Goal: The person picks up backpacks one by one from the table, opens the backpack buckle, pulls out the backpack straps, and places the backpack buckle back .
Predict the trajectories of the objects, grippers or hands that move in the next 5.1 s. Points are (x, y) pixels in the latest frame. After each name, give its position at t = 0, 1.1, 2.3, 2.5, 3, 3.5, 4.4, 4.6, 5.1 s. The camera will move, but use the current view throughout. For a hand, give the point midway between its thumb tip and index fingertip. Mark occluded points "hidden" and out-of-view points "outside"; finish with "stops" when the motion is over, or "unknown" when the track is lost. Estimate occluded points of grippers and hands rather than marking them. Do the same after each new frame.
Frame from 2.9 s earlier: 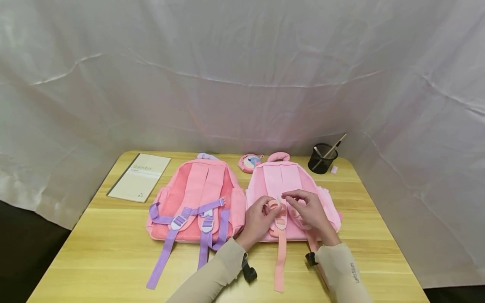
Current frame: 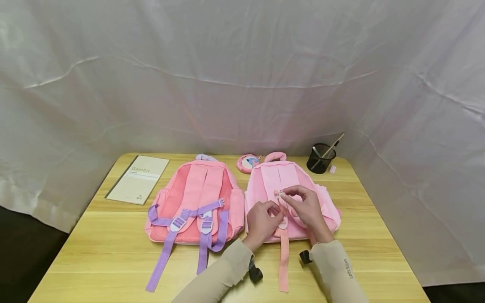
peach chest strap with buckle: (280, 199) (281, 198) (283, 198) (284, 198) (291, 198) (299, 201) (303, 207) (304, 208) (305, 211)
right hand: (284, 193) (286, 190) (290, 190) (293, 190) (302, 187) (315, 189) (327, 200) (329, 204) (331, 210)

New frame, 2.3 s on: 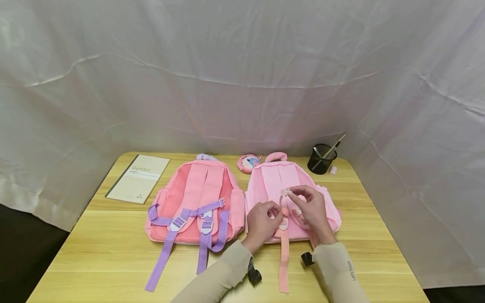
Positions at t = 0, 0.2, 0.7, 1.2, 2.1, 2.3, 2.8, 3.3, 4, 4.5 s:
peach chest strap with buckle: (283, 199) (284, 199) (291, 198) (300, 202) (304, 208) (304, 209) stops
right hand: (291, 191) (294, 190) (302, 188) (316, 190) (328, 201) (330, 204) (332, 211) stops

